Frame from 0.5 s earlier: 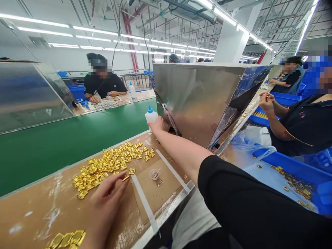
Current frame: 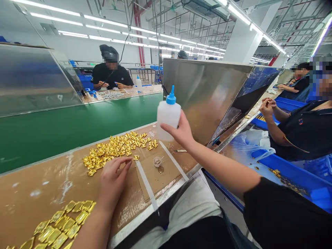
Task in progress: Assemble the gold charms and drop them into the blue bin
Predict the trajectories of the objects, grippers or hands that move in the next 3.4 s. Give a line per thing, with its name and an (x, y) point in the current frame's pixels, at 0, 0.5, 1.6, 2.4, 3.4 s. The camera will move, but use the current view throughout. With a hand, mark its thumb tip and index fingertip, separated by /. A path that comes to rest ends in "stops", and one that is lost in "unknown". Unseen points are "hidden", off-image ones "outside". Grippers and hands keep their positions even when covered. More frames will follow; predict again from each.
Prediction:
white glue bottle with blue nozzle: (169, 118) (180, 165) (176, 160) (182, 158) (158, 114)
left hand: (130, 163)/(132, 160) (129, 163)/(131, 160) (128, 163)/(122, 156) unknown
right hand: (160, 125)/(168, 112) (185, 174)/(177, 157) (184, 166)/(180, 157) (183, 168)/(180, 149) (159, 115)/(164, 110)

